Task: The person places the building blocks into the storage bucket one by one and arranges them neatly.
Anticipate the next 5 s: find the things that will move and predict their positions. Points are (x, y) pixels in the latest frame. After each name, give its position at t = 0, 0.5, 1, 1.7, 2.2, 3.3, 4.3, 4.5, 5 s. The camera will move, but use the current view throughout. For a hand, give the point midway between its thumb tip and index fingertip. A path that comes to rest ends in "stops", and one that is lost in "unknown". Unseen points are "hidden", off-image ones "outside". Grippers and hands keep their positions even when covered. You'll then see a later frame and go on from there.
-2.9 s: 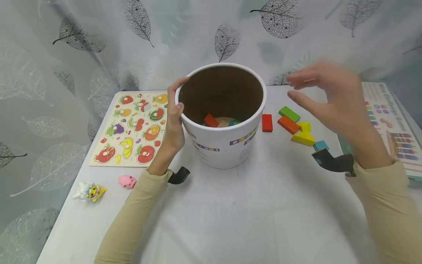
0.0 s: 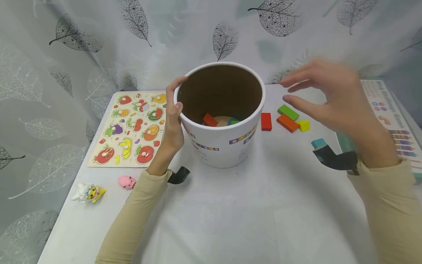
teal cube block: (318, 144) (318, 144) (315, 146) (305, 115) (249, 87) (234, 121) stops
yellow cube block: (304, 125) (304, 125) (304, 125) (304, 125) (304, 125) (304, 125) (307, 125) (307, 126) (289, 78)
right hand: (288, 94) (315, 138) (310, 149) (303, 116) (249, 90) (297, 84) (307, 128) (308, 127) (288, 78)

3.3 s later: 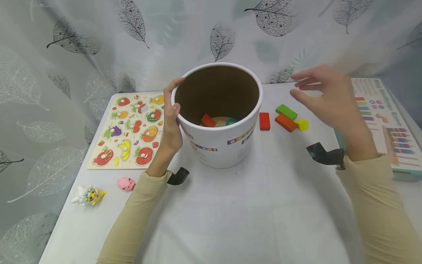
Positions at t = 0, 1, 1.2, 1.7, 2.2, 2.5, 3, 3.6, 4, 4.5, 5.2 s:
yellow cube block: (303, 125) (305, 124) (305, 126) (285, 78) (236, 81) (234, 114) hidden hidden hidden hidden hidden
orange rectangular block: (286, 122) (286, 122) (286, 122) (286, 122) (286, 122) (286, 122) (286, 122) (284, 121) (280, 125) (287, 111) (234, 68)
right hand: (294, 84) (305, 127) (305, 126) (285, 78) (238, 86) (239, 87) (276, 80) (284, 123) (281, 126) (288, 109) (240, 64)

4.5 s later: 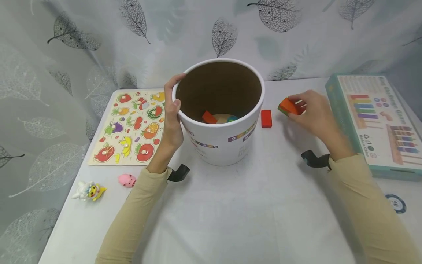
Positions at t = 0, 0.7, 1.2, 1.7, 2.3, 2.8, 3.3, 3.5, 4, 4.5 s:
orange rectangular block: (290, 108) (236, 62) (230, 71) hidden hidden hidden hidden hidden hidden hidden
green rectangular block: (283, 111) (283, 111) (283, 111) (283, 111) (283, 111) (289, 108) (292, 96) (291, 75) (237, 70) (229, 116)
right hand: (290, 106) (242, 60) (234, 69) (260, 60) (287, 89) (289, 108) (292, 93) (290, 71) (240, 69) (236, 66)

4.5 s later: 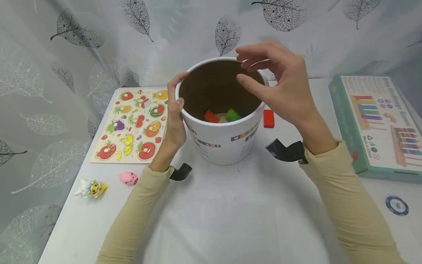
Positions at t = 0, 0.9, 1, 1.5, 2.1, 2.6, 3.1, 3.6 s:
red rectangular block: (268, 118) (268, 118) (268, 118) (269, 119) (281, 97) (269, 60) (240, 74) hidden
right hand: (241, 66) (268, 103) (266, 110) (268, 120) (280, 97) (269, 61) (239, 75) (240, 78)

